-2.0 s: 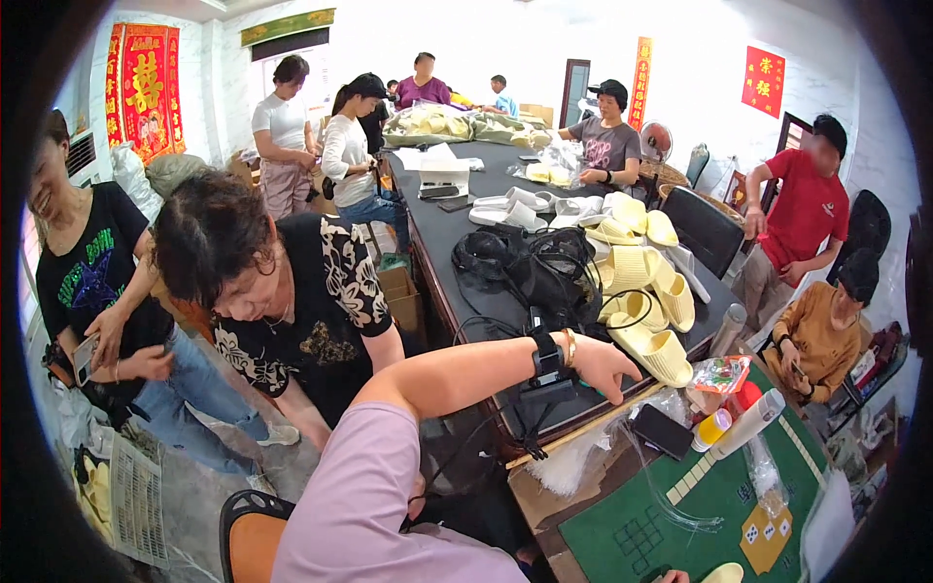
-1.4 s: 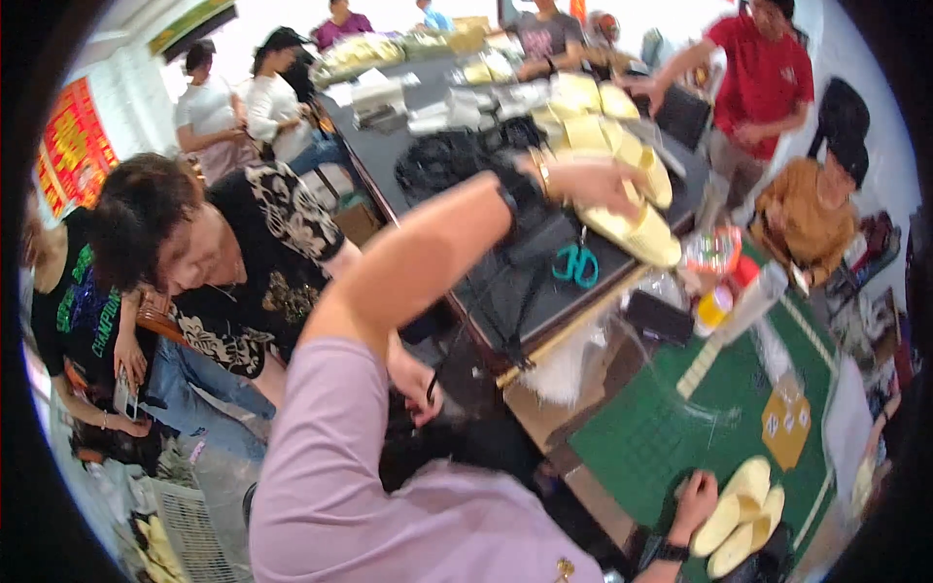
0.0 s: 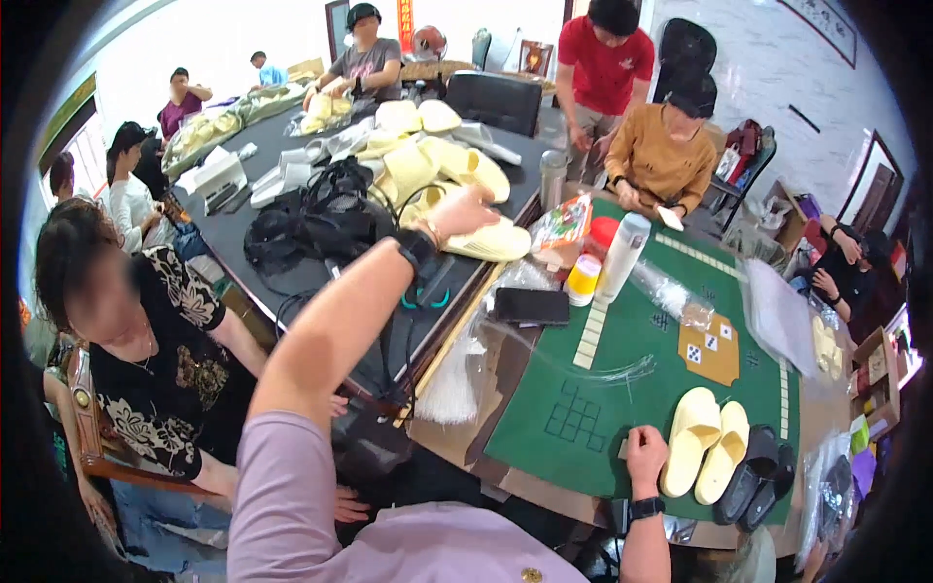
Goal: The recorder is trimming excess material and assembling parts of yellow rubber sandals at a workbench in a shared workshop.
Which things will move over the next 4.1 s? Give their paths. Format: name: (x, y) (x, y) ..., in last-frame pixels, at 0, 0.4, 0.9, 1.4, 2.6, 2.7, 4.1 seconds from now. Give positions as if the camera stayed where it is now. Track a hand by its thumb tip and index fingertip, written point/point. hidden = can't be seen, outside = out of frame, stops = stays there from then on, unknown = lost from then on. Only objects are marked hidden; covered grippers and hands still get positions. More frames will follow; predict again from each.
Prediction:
yellow rubber sandal: (490, 240) (494, 229) (495, 110) (597, 336) (580, 422) stops
yellow rubber sandal: hidden (448, 215) (489, 180) (555, 323) (528, 411) stops
thin clear plastic tie: (633, 408) (630, 405) (630, 409) (628, 402) (653, 404) (656, 402) (617, 413)
left hand: (494, 222)/(489, 201) (477, 243)/(472, 238) (480, 114)/(483, 117) (565, 339)/(575, 325) (459, 204)/(415, 142) (444, 190)/(398, 131) (533, 410)/(538, 388)
right hand: (635, 430)/(637, 434) (633, 430)/(635, 435) (634, 430)/(634, 435) (632, 429)/(632, 433) (655, 429)/(649, 433) (659, 429)/(652, 433) (612, 438)/(607, 440)

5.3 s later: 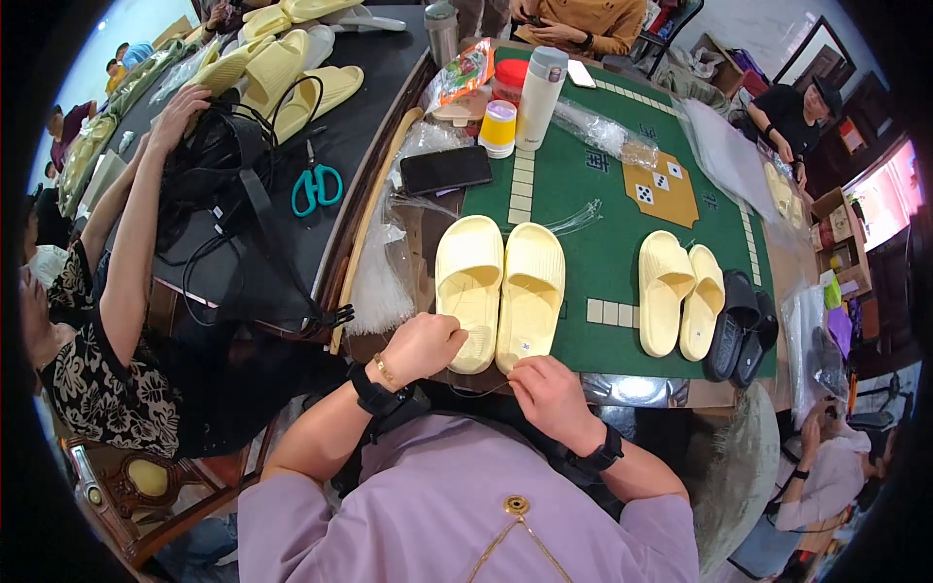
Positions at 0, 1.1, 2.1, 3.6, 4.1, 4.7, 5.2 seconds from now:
yellow rubber sandal: (531, 294) (531, 294) (531, 294) (538, 289) (529, 300) (527, 310) (519, 316)
yellow rubber sandal: (468, 291) (468, 291) (468, 291) (455, 273) (462, 277) (468, 302) (464, 317)
thin clear plastic tie: (488, 350) (502, 297) (495, 292) (483, 260) (502, 220) (510, 241) (508, 231)
left hand: (464, 331)/(448, 340) (481, 318)/(474, 304) (471, 319)/(468, 291) (436, 218)/(427, 218) (452, 206)/(446, 201) (459, 234)/(460, 233) (484, 230)/(481, 223)
right hand: (516, 384)/(518, 378) (529, 318)/(530, 312) (525, 321)/(525, 308) (538, 310)/(533, 295) (553, 243)/(554, 239) (558, 259)/(556, 249) (530, 239)/(531, 231)

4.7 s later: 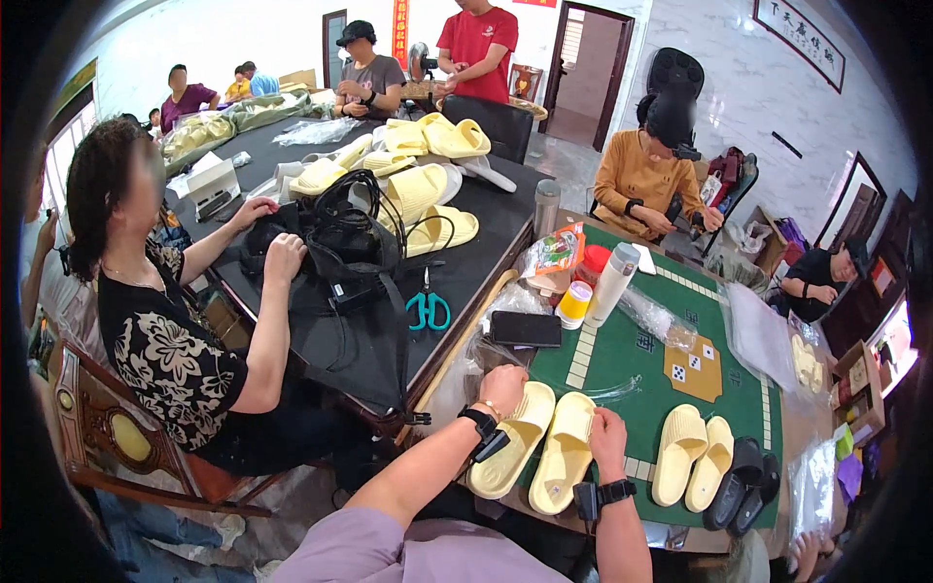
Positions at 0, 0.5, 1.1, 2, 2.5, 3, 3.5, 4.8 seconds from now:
left hand: (521, 382)/(522, 381) (545, 383)/(544, 377) (548, 400)/(549, 396) stops
right hand: (596, 418)/(596, 410) (579, 397)/(581, 392) (566, 401)/(565, 396) (569, 402)/(568, 400) (574, 407)/(571, 401) (567, 414)/(567, 406) (567, 413)/(565, 409) (565, 419)/(563, 417)

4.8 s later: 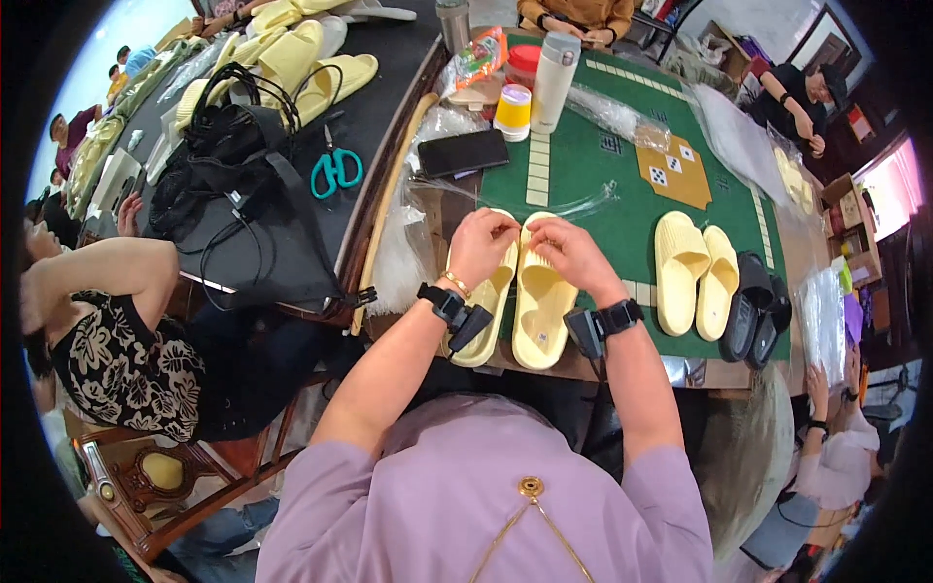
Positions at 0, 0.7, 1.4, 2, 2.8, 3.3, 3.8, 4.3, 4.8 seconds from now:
right hand: (538, 248)/(534, 246) (546, 210)/(540, 216) (534, 219)/(531, 221) (528, 223)/(525, 223) (516, 228)/(517, 229) (524, 228)/(519, 225) (518, 237)/(512, 222) (534, 227)/(533, 219) (537, 230)/(534, 220)

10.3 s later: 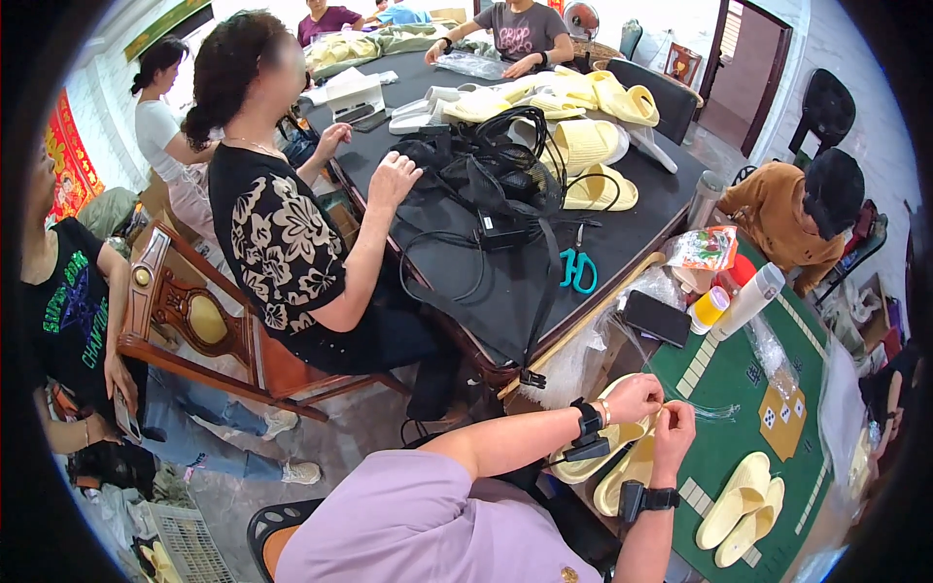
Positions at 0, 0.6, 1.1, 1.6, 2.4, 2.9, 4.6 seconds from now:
left hand: (655, 408)/(654, 402) (649, 406)/(650, 401) (640, 397)/(643, 392) (668, 371)/(675, 366) outside outside (694, 346)/(703, 335)

